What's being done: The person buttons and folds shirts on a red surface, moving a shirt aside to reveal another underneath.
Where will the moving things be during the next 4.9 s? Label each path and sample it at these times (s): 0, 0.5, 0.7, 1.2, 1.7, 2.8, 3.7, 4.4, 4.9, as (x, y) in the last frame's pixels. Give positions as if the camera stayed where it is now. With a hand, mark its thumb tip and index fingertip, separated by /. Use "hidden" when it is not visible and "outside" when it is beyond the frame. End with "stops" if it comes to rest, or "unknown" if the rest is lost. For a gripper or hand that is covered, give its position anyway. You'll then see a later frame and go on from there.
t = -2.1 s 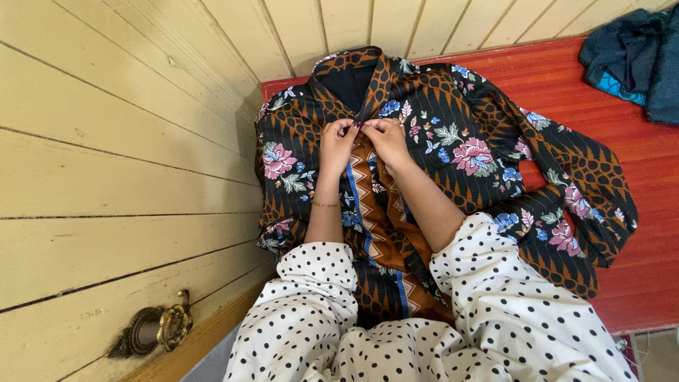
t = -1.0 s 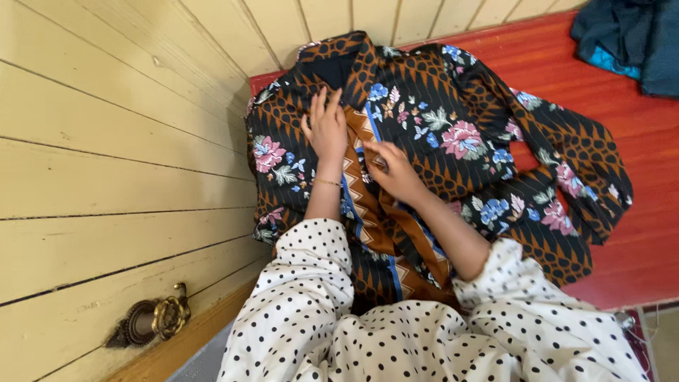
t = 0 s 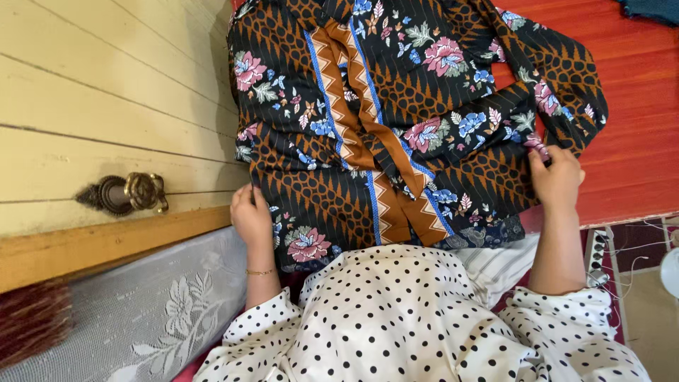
black and brown floral batik shirt: (377, 122) (380, 123) (384, 136) (376, 138) (380, 143) (373, 128) (369, 115) stops
left hand: (260, 191)/(250, 186) (222, 221)/(227, 221) (251, 240)/(248, 241) (244, 235)/(246, 228) (260, 254)/(258, 255) (369, 163)/(366, 156) (361, 110)/(353, 84) stops
right hand: (532, 153)/(542, 156) (614, 187)/(620, 194) (572, 235)/(573, 237) (554, 209)/(556, 211) (437, 245)/(441, 239) (409, 274)/(406, 266) (531, 155)/(568, 146) outside outside

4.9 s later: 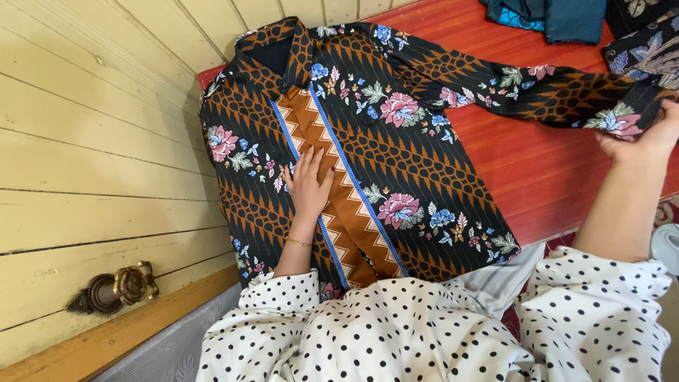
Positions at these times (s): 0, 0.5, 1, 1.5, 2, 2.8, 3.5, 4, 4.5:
black and brown floral batik shirt: (345, 170) (341, 168) (340, 180) (337, 183) (342, 166) stops
dark teal shirt with blue swirls: (546, 18) (546, 18) (546, 18) (546, 18) (546, 18) (546, 18) outside outside outside
left hand: (331, 171)/(322, 151) (272, 188)/(282, 180) (268, 242)/(272, 241) (267, 236)/(262, 233) (375, 197)/(365, 173) (389, 190)/(376, 166) (649, 59)/(660, 18) (629, 44)/(632, 35) (550, 149)/(545, 138)
right hand: (660, 84)/outside (371, 249)/(348, 173) (402, 162)/(419, 129) (405, 163)/(420, 133) (436, 194)/(452, 168) (531, 187)/(535, 172) (673, 132)/outside (678, 128)/outside outside

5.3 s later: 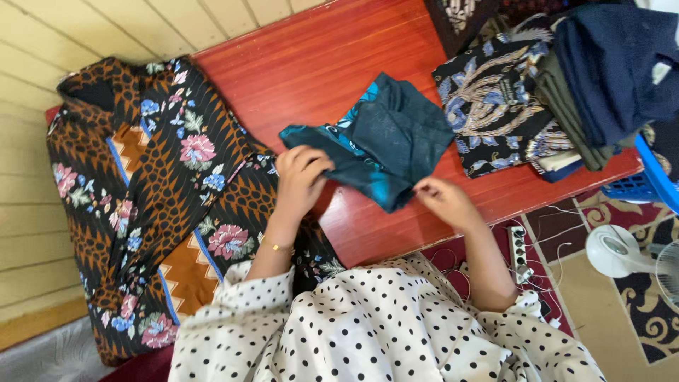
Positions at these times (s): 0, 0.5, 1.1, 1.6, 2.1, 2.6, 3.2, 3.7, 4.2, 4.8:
dark teal shirt with blue swirls: (377, 143) (363, 170) (379, 157) (308, 169) (288, 179) (269, 182) (268, 185) (371, 161) (361, 183) (352, 188)
left hand: (323, 178)/(328, 168) (308, 209)/(304, 199) (277, 192)/(276, 185) (189, 243)/(180, 234) (310, 217)/(318, 212) (242, 231)/(221, 217) (273, 228)/(258, 215) (258, 231)/(260, 218) (251, 222)/(248, 218) (220, 227)/(223, 222)
right hand: (417, 197)/(415, 193) (389, 175)/(405, 146) (520, 113)/(538, 100) (505, 134)/(505, 118) (360, 223)/(344, 210) (390, 133)/(386, 118) (361, 153)/(369, 143) (516, 117)/(513, 102) (407, 156)/(407, 152) (422, 176)/(411, 155)

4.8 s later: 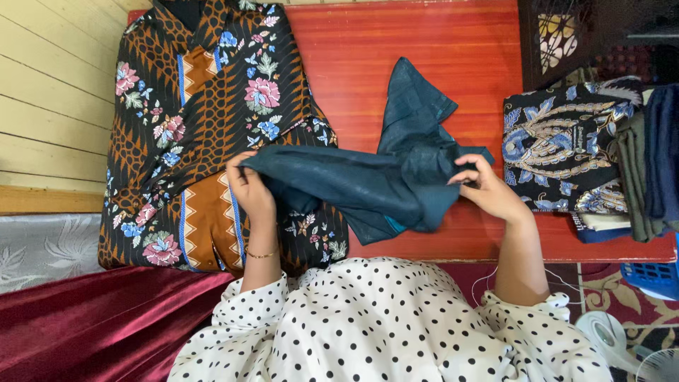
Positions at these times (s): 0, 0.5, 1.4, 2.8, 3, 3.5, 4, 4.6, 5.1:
dark teal shirt with blue swirls: (387, 175) (391, 169) (340, 73) (374, 109) (371, 115) (399, 133) (380, 131) (383, 117) (378, 110)
left hand: (251, 161)/(256, 157) (237, 168)/(243, 164) (188, 14)/outside (291, 138)/(309, 129) (269, 139)/(287, 133) (171, 106)/(199, 69) (270, 115)/(255, 107) (217, 71)/(218, 67) (258, 108)/(260, 109)
right hand: (457, 190)/(455, 166) (526, 151)/(521, 140) (552, 25)/(559, 3) (431, 141)/(410, 134) (460, 138)/(445, 118) (617, 118)/(604, 105) (484, 139)/(502, 120) (568, 82)/(567, 78) (473, 137)/(477, 141)

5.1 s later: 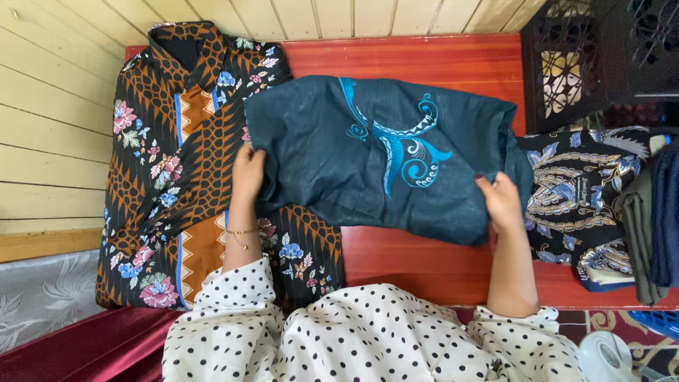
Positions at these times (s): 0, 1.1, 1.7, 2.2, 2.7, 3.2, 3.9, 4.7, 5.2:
dark teal shirt with blue swirls: (382, 154) (373, 220) (159, 155) (71, 108) (206, 178) (209, 192) (191, 199) (205, 155) (208, 141)
left hand: (263, 152)/(264, 152) (262, 218)/(282, 208) outside outside (95, 252)/(103, 245) (87, 285)/(98, 283) (109, 243)/(98, 233) (173, 70)/(169, 63) (171, 64)/(168, 58)
right hand: (476, 180)/(480, 183) (471, 227)/(448, 215) (337, 35)/(337, 18) (315, 91)/(310, 69) (308, 229)/(310, 222) (334, 262)/(336, 265) (253, 284)/(263, 255) (174, 98)/(170, 90) (176, 63)/(178, 60)

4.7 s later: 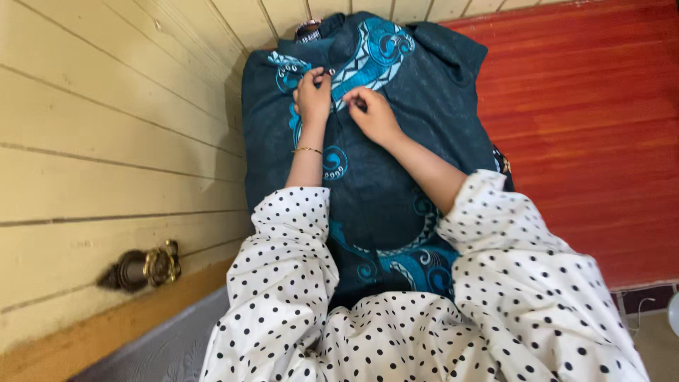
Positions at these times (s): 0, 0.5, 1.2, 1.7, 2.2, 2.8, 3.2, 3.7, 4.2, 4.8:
dark teal shirt with blue swirls: (366, 164) (367, 150) stops
left hand: (327, 79)/(319, 72) (330, 73)/(326, 67) (332, 71)/(331, 68) (335, 71)/(331, 67) (332, 71)/(327, 66) (328, 68)/(325, 63) (335, 85)/(327, 72) (333, 96)/(332, 93) stops
right hand: (351, 107)/(347, 100) (338, 71)/(339, 67) (337, 71)/(339, 73) (342, 71)/(338, 70) (340, 74)/(334, 67) (336, 90)/(343, 75) (351, 91)/(353, 88) (344, 97)/(343, 89) (342, 99)/(344, 94) (340, 106)/(342, 93)

